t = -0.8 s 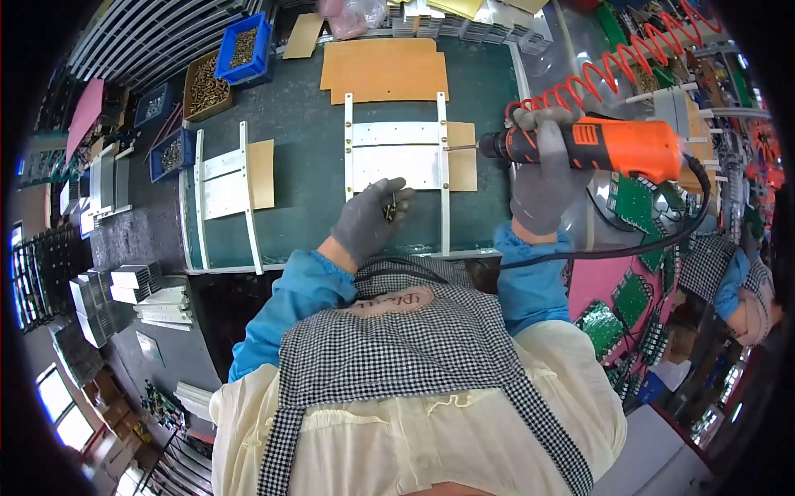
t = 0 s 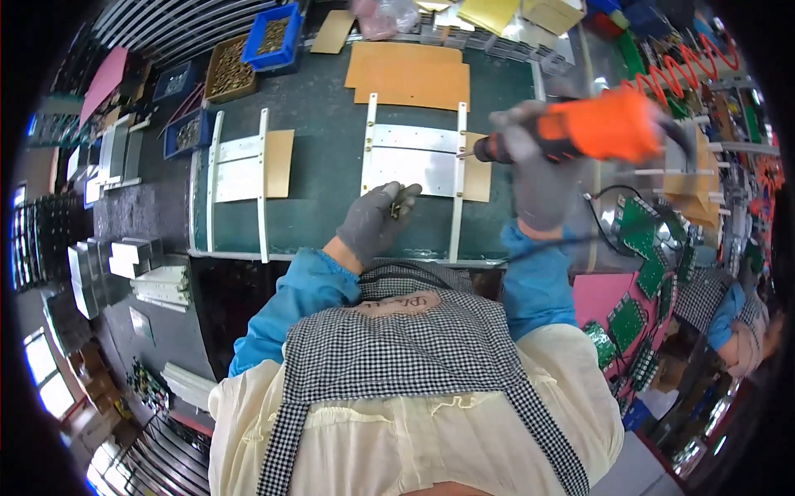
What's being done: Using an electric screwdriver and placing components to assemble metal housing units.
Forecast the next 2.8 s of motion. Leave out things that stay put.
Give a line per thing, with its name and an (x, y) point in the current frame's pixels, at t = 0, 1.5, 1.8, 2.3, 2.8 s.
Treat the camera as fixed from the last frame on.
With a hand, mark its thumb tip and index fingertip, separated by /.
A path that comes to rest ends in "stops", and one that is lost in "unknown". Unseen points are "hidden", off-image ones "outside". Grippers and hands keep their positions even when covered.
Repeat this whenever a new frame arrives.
orange electric screwdriver: (574, 133) (199, 265) (165, 290) (190, 232) (252, 80)
single brass screw: hidden (251, 213) (227, 224) (224, 223) (194, 151)
left hand: (394, 188)/(406, 182) (236, 203)/(251, 205) (217, 214)/(232, 224) (210, 210)/(233, 231) (271, 204)/(282, 209)
right hand: (503, 127)/(537, 85) (182, 276)/(189, 166) (148, 278)/(159, 212) (171, 241)/(188, 143) (231, 85)/(234, 73)

